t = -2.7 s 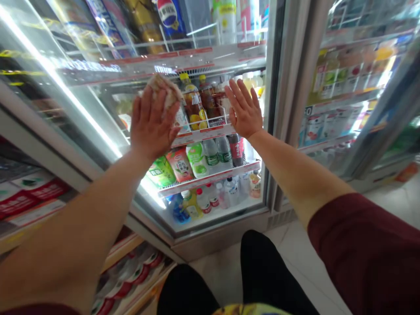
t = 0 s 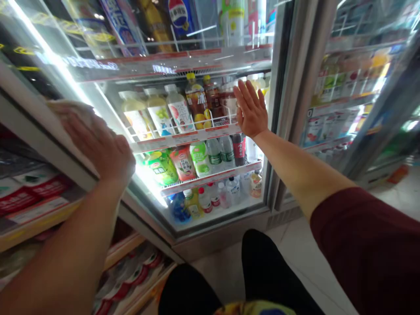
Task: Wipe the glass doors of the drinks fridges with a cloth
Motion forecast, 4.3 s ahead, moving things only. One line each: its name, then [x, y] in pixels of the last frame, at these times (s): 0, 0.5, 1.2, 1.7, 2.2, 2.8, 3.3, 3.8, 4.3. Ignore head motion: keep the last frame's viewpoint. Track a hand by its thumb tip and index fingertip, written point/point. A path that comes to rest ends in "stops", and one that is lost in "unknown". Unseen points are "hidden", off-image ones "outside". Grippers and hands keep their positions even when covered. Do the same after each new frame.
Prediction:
beige cleaning cloth: [73, 117] [120, 100] [211, 142] [205, 125] [202, 125] [210, 112] [187, 112] [195, 93] [184, 117]
left hand: [128, 143]/[99, 121] [161, 133]/[143, 109] [207, 156]/[217, 142] [213, 148]/[215, 130] [183, 135]/[180, 107] [152, 148]/[139, 125] stops
right hand: [239, 109]/[232, 89] [238, 109]/[231, 89] [238, 109]/[231, 89] [237, 110]/[231, 89] [192, 135]/[194, 115] [210, 129]/[197, 109] [188, 136]/[175, 120] [194, 124]/[181, 106] [189, 134]/[173, 118]

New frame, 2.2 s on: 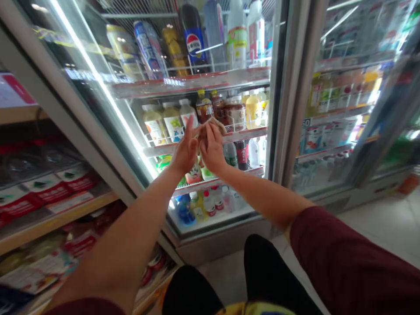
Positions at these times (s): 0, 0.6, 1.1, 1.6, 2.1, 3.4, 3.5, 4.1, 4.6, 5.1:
beige cleaning cloth: [210, 132] [217, 121] [198, 122] [205, 106] [195, 125] [179, 129] [173, 129] [196, 104] [199, 122] [208, 120]
left hand: [195, 140]/[193, 118] [167, 151]/[158, 132] stops
right hand: [201, 140]/[203, 124] [216, 135]/[206, 119] [198, 141]/[187, 128] [203, 131]/[193, 117] [198, 139]/[186, 126] [187, 142]/[166, 130] [186, 140]/[164, 129] [203, 127]/[186, 113] [208, 137]/[189, 128] [218, 132]/[202, 125]

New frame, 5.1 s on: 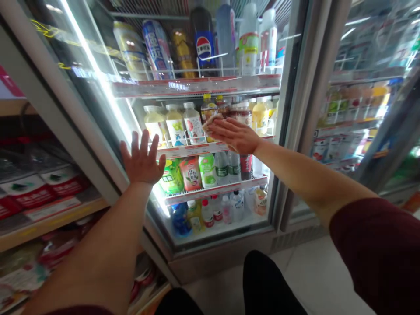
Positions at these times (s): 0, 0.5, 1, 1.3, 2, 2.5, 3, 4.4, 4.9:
beige cleaning cloth: [215, 125] [196, 88] [224, 66] [221, 85] [248, 118] [254, 97] [225, 94] [183, 116] [191, 126]
left hand: [167, 156]/[157, 135] [166, 155]/[157, 135] [166, 155]/[157, 134] [166, 156]/[157, 135] [165, 155]/[157, 134] [166, 155]/[158, 134] [167, 155]/[158, 134] [188, 154]/[177, 133] [204, 149]/[200, 130]
right hand: [225, 139]/[208, 130] [202, 115]/[184, 96] [215, 97]/[205, 75] [224, 108]/[212, 92] [244, 135]/[238, 120] [243, 120]/[238, 102] [220, 122]/[208, 105] [189, 134]/[171, 119] [220, 126]/[208, 108]

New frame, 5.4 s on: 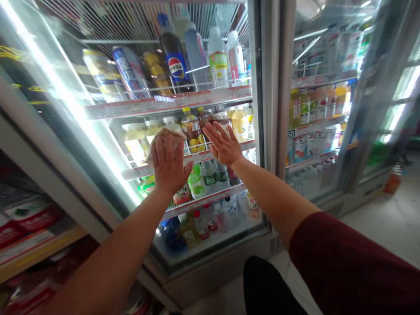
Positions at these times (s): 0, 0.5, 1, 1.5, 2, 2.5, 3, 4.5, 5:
beige cleaning cloth: [167, 142] [175, 156] [172, 179] [162, 188] [196, 183] [203, 182] [164, 188] [179, 197] [202, 191]
left hand: [190, 161]/[186, 141] [181, 167]/[183, 153] [178, 189]/[184, 176] [173, 200]/[174, 187] [201, 196]/[204, 183] [209, 199]/[213, 184] [180, 204]/[173, 189] [189, 207]/[182, 194] [208, 200]/[208, 187]
right hand: [212, 145]/[203, 130] [214, 144]/[204, 129] [215, 145]/[205, 129] [219, 173]/[215, 159] [226, 181]/[224, 169] [227, 184]/[227, 171] [227, 185]/[228, 172] [225, 184]/[223, 172] [225, 184]/[224, 172]

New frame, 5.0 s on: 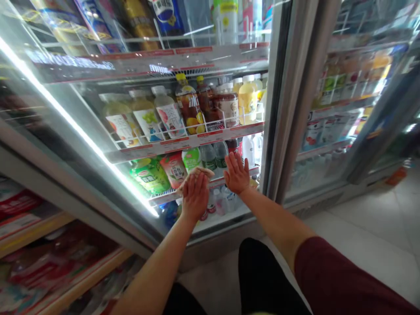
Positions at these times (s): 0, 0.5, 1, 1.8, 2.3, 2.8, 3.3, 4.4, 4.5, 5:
beige cleaning cloth: [199, 177] [216, 170] [235, 171] [244, 168] [220, 173] [194, 174] [172, 157] [185, 148] [189, 168] [230, 183]
left hand: [205, 187]/[206, 173] [221, 193]/[214, 169] [167, 193]/[164, 179] [165, 195]/[163, 185] [165, 196]/[163, 183] [164, 196]/[162, 184] [164, 196]/[160, 184] stops
right hand: [225, 170]/[224, 157] [222, 197]/[219, 179] [234, 181]/[232, 170] [240, 177]/[243, 164] [222, 179]/[218, 172] [198, 182]/[187, 174] [171, 173]/[160, 160] [187, 167]/[176, 156] [193, 176]/[181, 168] [233, 185]/[224, 182]

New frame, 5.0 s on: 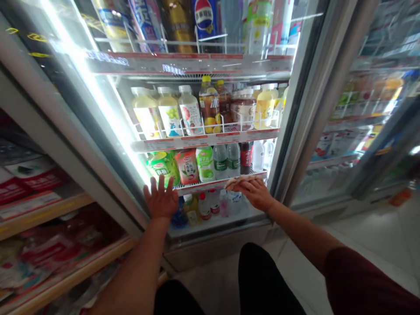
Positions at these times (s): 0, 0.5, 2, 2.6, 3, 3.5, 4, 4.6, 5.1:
beige cleaning cloth: [241, 184] [255, 192] [202, 199] [199, 146] [186, 130] [223, 111] [214, 134] [191, 137] [228, 129]
left hand: [176, 190]/[172, 177] [176, 190]/[173, 176] [176, 190]/[175, 178] [176, 190]/[175, 178] [175, 190]/[173, 177] [175, 190]/[171, 177] [147, 139]/[132, 115] [149, 132]/[128, 109] [150, 134]/[131, 107]
right hand: [244, 186]/[235, 182] [256, 195]/[249, 193] [197, 208]/[193, 206] [197, 163]/[189, 156] [183, 151]/[175, 139] [215, 132]/[209, 121] [211, 151]/[204, 143] [191, 144]/[182, 136] [227, 140]/[219, 132]

